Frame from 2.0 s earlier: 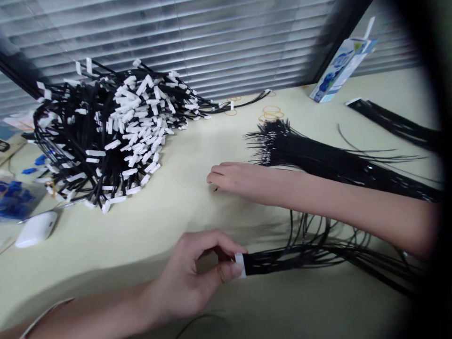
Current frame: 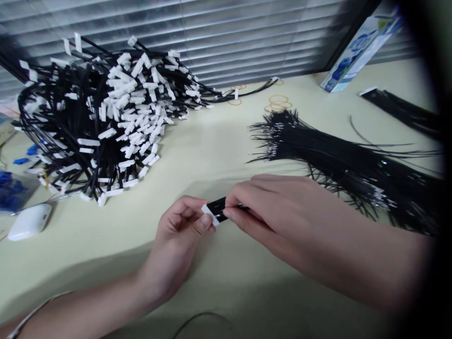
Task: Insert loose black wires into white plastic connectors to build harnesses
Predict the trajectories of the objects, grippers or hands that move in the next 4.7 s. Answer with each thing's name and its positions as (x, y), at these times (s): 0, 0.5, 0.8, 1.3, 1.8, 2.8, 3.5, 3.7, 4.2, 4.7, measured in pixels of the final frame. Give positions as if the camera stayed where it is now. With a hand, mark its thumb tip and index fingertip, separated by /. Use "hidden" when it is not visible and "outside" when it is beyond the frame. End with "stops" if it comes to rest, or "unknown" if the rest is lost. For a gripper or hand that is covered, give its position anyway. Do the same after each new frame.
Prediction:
right hand: (238, 212)/(243, 220) (245, 216)/(250, 222) (245, 218)/(248, 222) (243, 219)/(245, 221) (241, 218)/(242, 221) (245, 220)/(239, 227) (248, 220)/(245, 229) (242, 216)/(245, 223) (241, 218)/(247, 226) (242, 215)/(236, 222)

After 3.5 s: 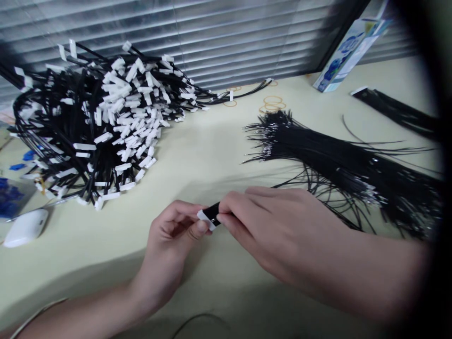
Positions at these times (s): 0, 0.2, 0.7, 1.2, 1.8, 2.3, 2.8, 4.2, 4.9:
thick black wire harness with white connectors: (213, 213) (213, 213) (213, 213) (214, 211) (214, 210) (215, 211) (212, 216) (296, 205) (232, 203)
single black wire: hidden hidden hidden hidden hidden hidden hidden (250, 160) (210, 237)
right hand: (242, 220)/(238, 229) (236, 217)/(239, 223) (235, 218)/(241, 226) (236, 216)/(229, 222) (235, 220)/(237, 225) (232, 219)/(239, 228) (229, 225)/(230, 237) (253, 151)/(255, 157) (237, 234)/(224, 240)

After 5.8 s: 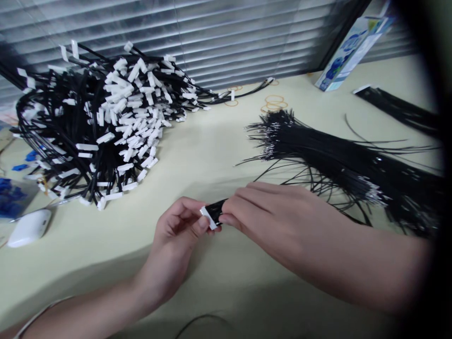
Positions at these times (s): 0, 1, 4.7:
thick black wire harness with white connectors: (218, 210) (215, 210) (188, 207)
left hand: (210, 218)/(209, 214) (211, 217)/(210, 215) (66, 183)/(85, 184)
right hand: (243, 220)/(236, 227) (233, 214)/(237, 227) (373, 163)/(344, 176)

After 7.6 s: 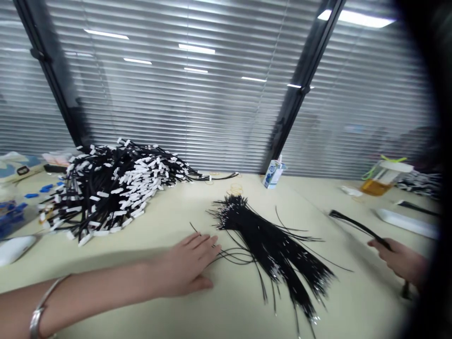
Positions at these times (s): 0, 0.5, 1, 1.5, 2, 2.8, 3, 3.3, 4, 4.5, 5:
bundle of loose black wires: (272, 247) (272, 246) (247, 246) (235, 215) (229, 210) (227, 212) stops
thin black wire harness with white connectors: hidden hidden hidden hidden hidden hidden (176, 160) (141, 132) (193, 260) (196, 298) (186, 316)
left hand: (212, 284)/(223, 249) (221, 243)/(228, 247) (219, 233)/(224, 224) (213, 215)/(215, 206) unknown

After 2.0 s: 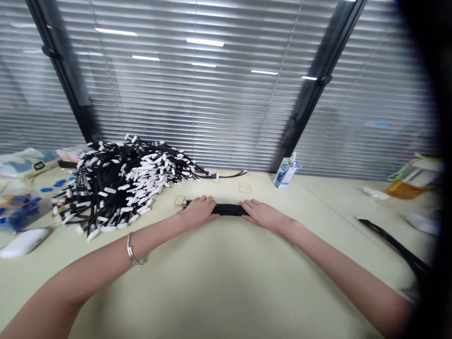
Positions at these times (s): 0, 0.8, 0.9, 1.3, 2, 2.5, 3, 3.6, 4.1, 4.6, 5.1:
thin black wire harness with white connectors: hidden hidden (183, 156) (147, 127) (199, 266) (202, 304) (191, 322) (171, 327) (171, 244) (146, 289) (135, 294)
right hand: (245, 218)/(241, 209) (235, 221)/(235, 200) (232, 222)/(231, 203) (237, 218)/(233, 205) (238, 236)/(227, 222) (216, 251)/(215, 241) (219, 245)/(206, 232) (214, 285)/(217, 285) (213, 272)/(213, 271) (213, 257)/(214, 263) (213, 223)/(211, 225)

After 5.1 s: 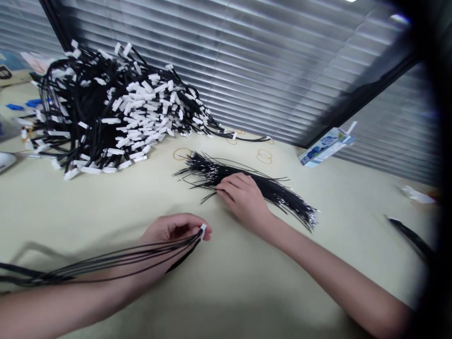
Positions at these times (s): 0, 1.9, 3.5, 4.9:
thin black wire harness with white connectors: (106, 264) (121, 246) (123, 264) (122, 259)
single black wire: (212, 194) (295, 204) (268, 273) (208, 237)
left hand: (208, 227)/(209, 237) (203, 244)/(200, 246) (205, 250)/(203, 245) (202, 239)/(197, 234)
right hand: (221, 189)/(217, 190) (270, 211)/(253, 204) (216, 254)/(206, 254) (214, 248)/(212, 246)

